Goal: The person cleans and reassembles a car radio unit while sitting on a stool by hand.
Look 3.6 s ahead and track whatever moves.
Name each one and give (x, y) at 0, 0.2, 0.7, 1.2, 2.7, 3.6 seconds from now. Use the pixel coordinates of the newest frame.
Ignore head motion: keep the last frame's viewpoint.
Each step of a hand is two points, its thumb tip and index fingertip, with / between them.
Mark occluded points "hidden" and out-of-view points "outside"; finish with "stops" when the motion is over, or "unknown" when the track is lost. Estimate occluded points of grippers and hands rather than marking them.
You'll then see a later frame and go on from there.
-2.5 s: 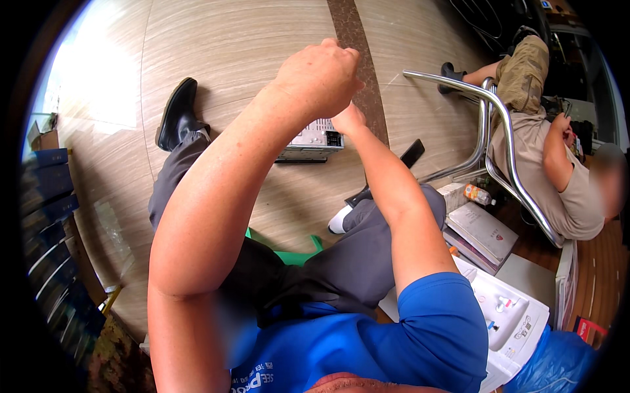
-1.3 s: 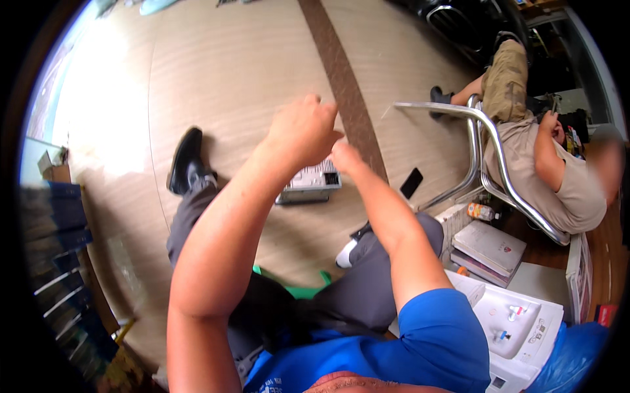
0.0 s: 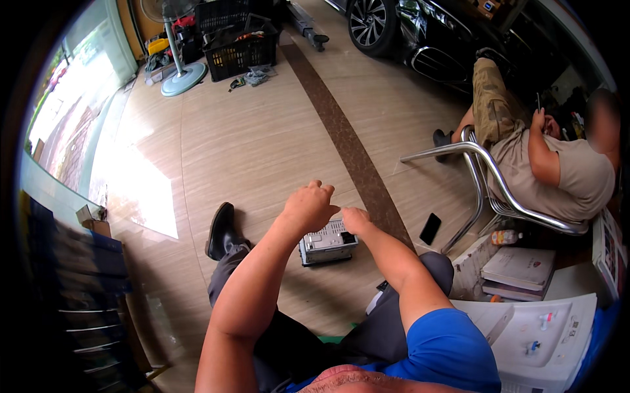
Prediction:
small green-handled screwdriver: hidden hidden (356, 181) (357, 195) (348, 209) (350, 206)
right hand: (348, 217)/(347, 216) (348, 219)/(347, 219) (351, 183)/(350, 182) (352, 196)/(352, 195) stops

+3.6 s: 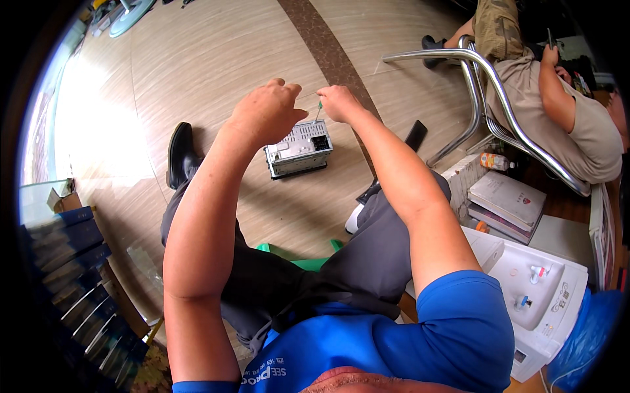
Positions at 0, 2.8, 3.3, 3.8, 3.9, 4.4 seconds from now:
left hand: (301, 111)/(291, 94) (299, 123)/(294, 101) stops

